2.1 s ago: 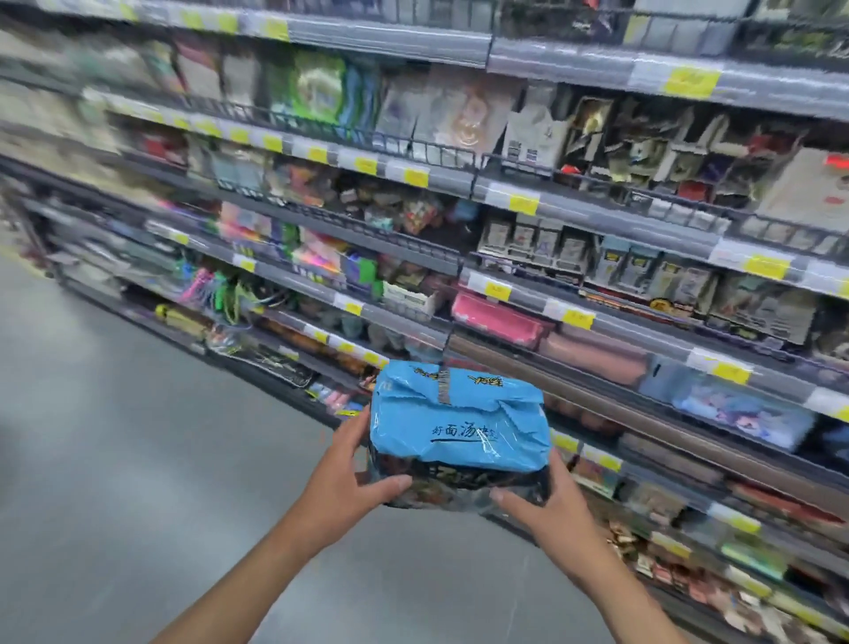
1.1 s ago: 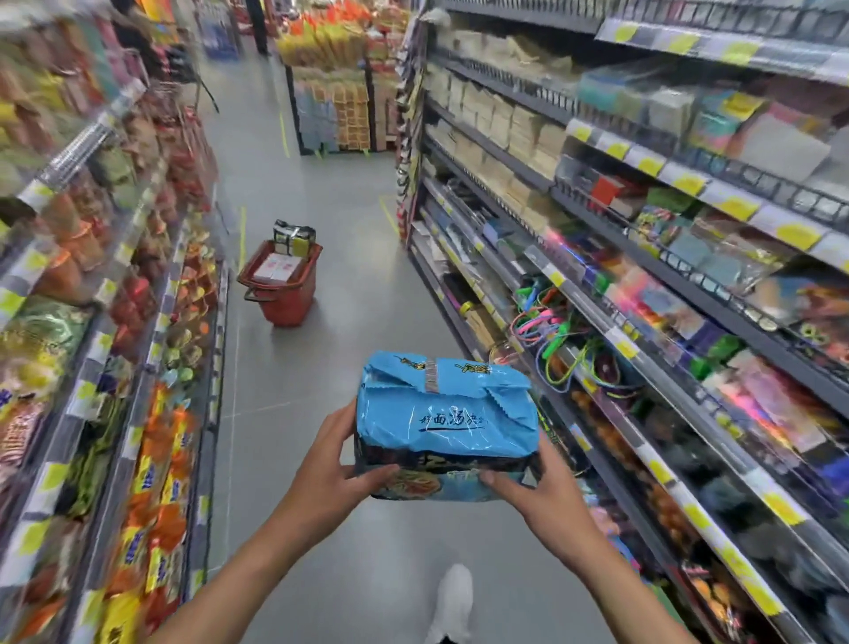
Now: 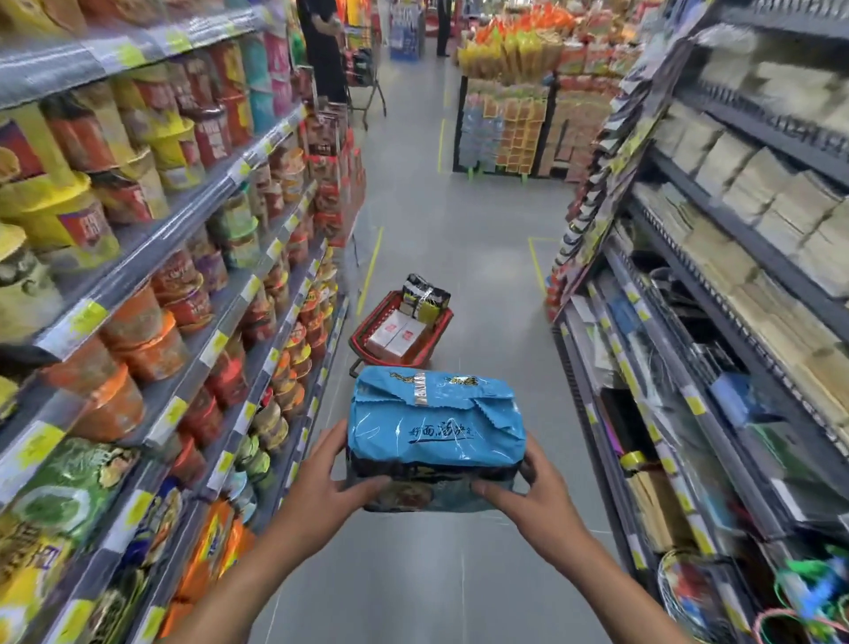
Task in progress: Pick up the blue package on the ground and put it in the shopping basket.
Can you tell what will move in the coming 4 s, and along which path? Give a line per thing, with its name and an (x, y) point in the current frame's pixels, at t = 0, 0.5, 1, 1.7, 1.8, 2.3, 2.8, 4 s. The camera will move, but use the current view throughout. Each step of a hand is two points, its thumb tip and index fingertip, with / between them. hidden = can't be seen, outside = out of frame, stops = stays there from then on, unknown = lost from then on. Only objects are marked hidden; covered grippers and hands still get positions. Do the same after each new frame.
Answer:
blue noodle multipack: (435, 438) (421, 299) (408, 250) (407, 279) (408, 283) (411, 300) (411, 281) (412, 209)
left hand: (393, 477)/(372, 415) (392, 317)/(384, 281) (386, 261)/(386, 237) (385, 270)/(391, 271) (390, 271)/(394, 274) (396, 283)/(400, 283) (399, 265)/(397, 264) (446, 205)/(456, 186)
right hand: (477, 488)/(491, 431) (444, 329)/(458, 301) (427, 270)/(433, 245) (417, 274)/(421, 277) (418, 277)/(420, 281) (420, 296)/(422, 299) (431, 270)/(438, 273) (468, 206)/(507, 200)

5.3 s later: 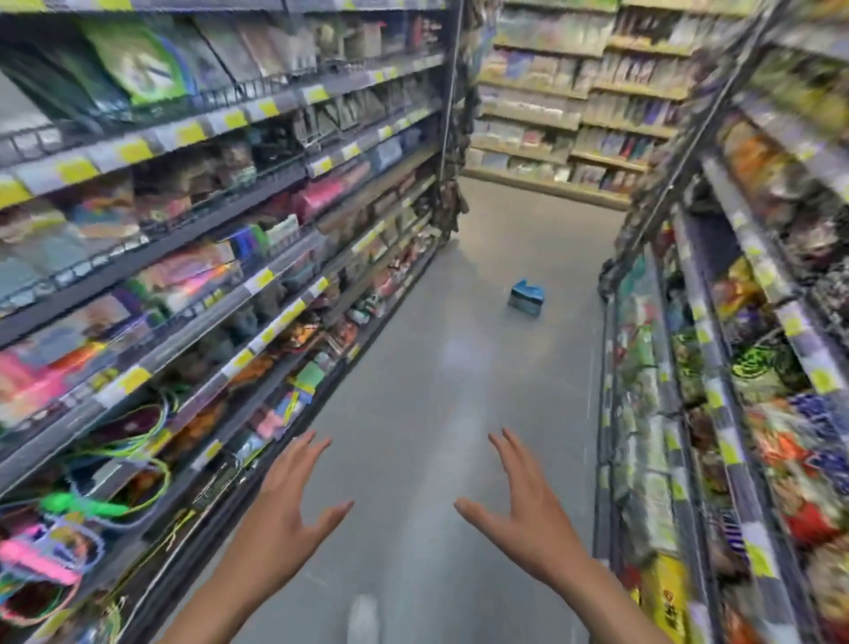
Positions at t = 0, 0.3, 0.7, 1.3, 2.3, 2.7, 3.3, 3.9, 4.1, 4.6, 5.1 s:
left hand: (352, 502)/(332, 436) (378, 374)/(371, 328) (470, 306)/(467, 277) (542, 244)/(539, 225) (547, 184)/(545, 173) (559, 175)/(556, 167) (554, 176)/(556, 171) (546, 221)/(548, 218) (539, 242)/(539, 241) (519, 279)/(522, 287) (531, 272)/(531, 281)
right hand: (462, 500)/(491, 426) (477, 373)/(512, 333) (535, 319)/(571, 295) (583, 253)/(607, 240) (585, 191)/(602, 186) (590, 185)/(603, 183) (582, 185)/(595, 187) (565, 229)/(575, 233) (556, 251)/(565, 257) (551, 289)/(539, 291) (546, 281)/(537, 285)

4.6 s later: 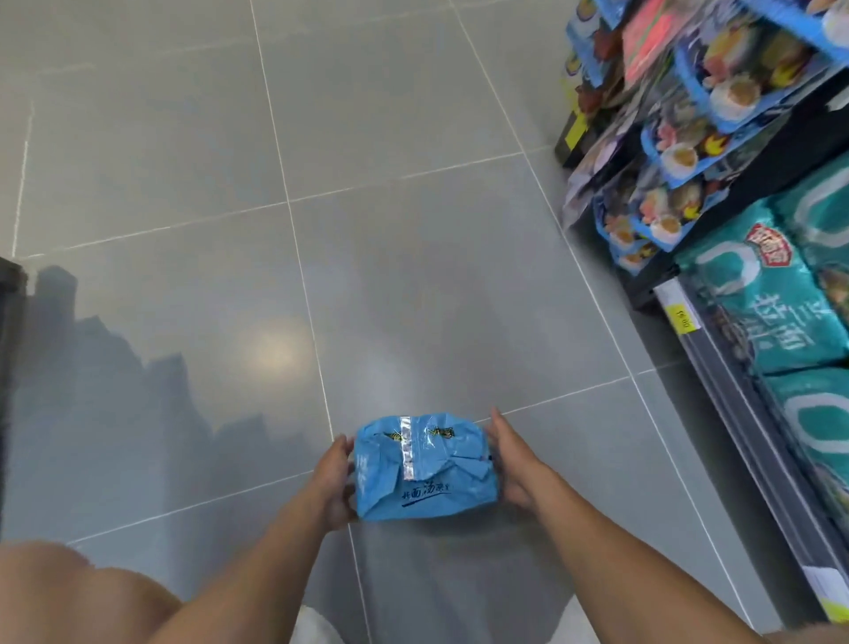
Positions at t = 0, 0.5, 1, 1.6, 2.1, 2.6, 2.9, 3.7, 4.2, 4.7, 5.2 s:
blue noodle multipack: (424, 466) (428, 472) (425, 580) hidden hidden hidden hidden hidden hidden hidden hidden
left hand: (355, 435)/(384, 446) (388, 433)/(411, 456) (142, 482)/(280, 585) unknown
right hand: (489, 413)/(454, 444) (467, 428)/(443, 453) (661, 390)/(501, 531) unknown

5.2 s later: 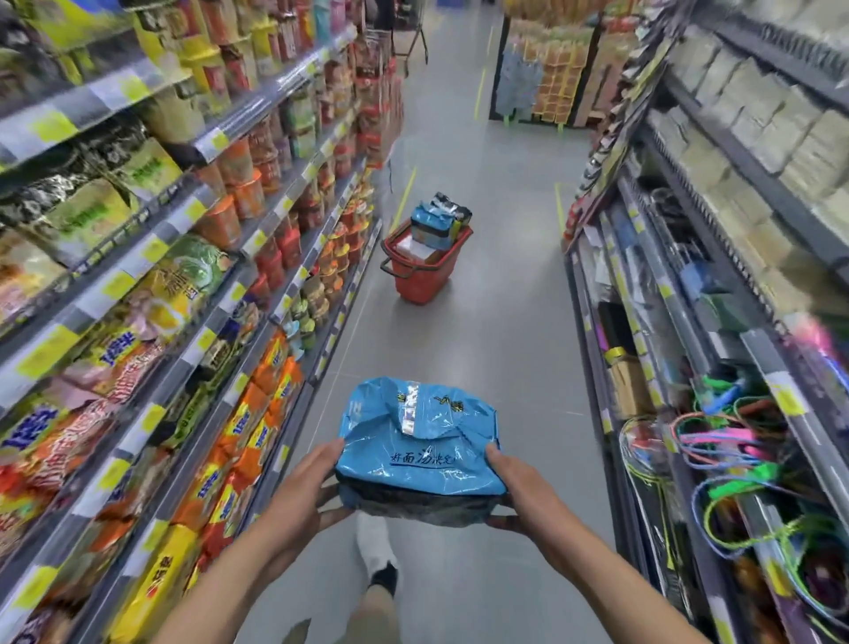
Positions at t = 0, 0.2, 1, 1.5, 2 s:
blue noodle multipack: (419, 450) (410, 359) (428, 202) (422, 184) (417, 201)
left hand: (343, 440)/(358, 438) (345, 348)/(358, 352) (393, 189)/(400, 197) (394, 181)/(400, 181) (393, 200)/(403, 197)
right hand: (487, 442)/(466, 456) (465, 352)/(447, 366) (461, 202)/(450, 213) (444, 182)/(438, 189) (433, 205)/(431, 206)

